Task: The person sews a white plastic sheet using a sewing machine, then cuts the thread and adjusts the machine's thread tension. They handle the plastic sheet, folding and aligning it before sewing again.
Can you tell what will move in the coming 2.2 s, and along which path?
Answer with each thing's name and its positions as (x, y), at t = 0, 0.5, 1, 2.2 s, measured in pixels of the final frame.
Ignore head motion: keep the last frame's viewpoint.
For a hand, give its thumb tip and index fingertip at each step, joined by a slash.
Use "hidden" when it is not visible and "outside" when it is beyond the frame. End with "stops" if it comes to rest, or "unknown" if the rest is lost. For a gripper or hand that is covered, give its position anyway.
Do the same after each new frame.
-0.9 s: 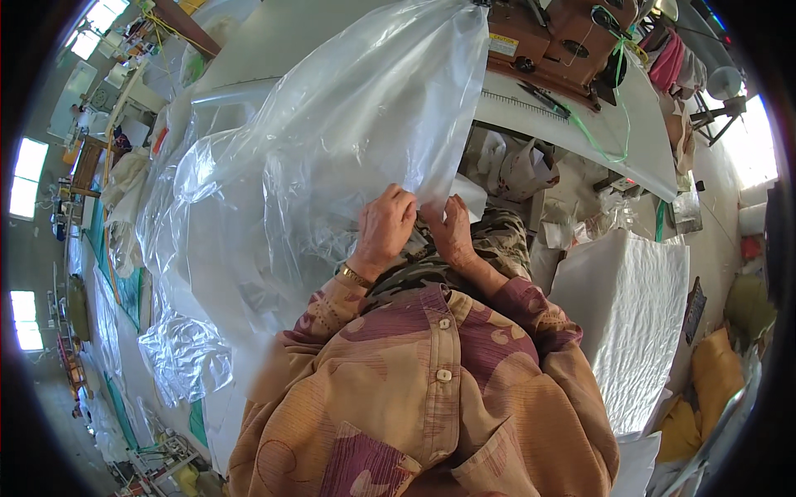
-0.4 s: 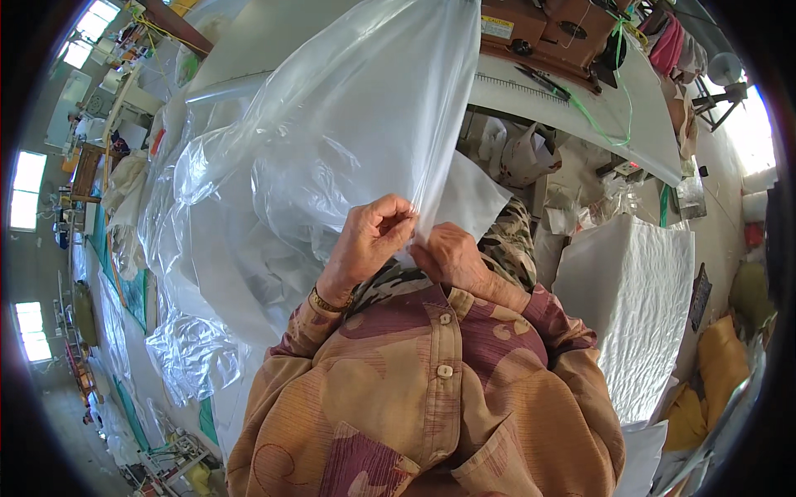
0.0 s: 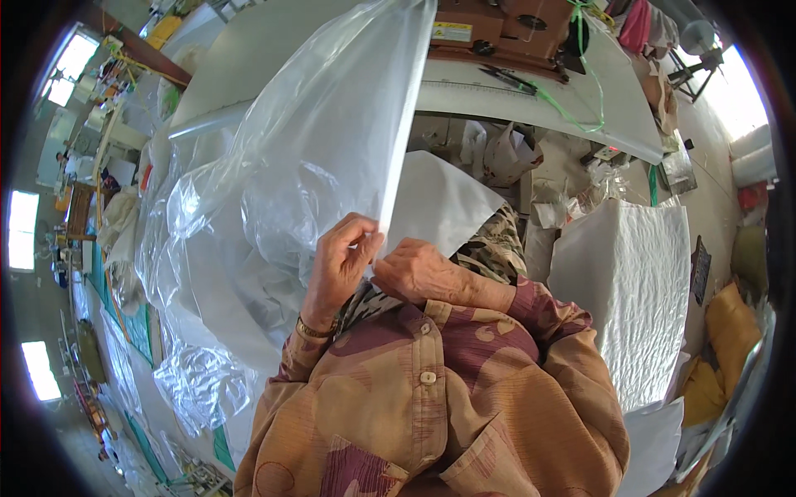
translucent white plastic sheet: (292, 199) (281, 165) (308, 144) (326, 87)
left hand: (378, 234)/(378, 232) (349, 232)/(353, 202) (410, 227)/(418, 212) (407, 46)/(409, 37)
right hand: (383, 282)/(392, 278) (327, 245)/(323, 245) (424, 37)/(430, 55) (422, 38)/(420, 56)

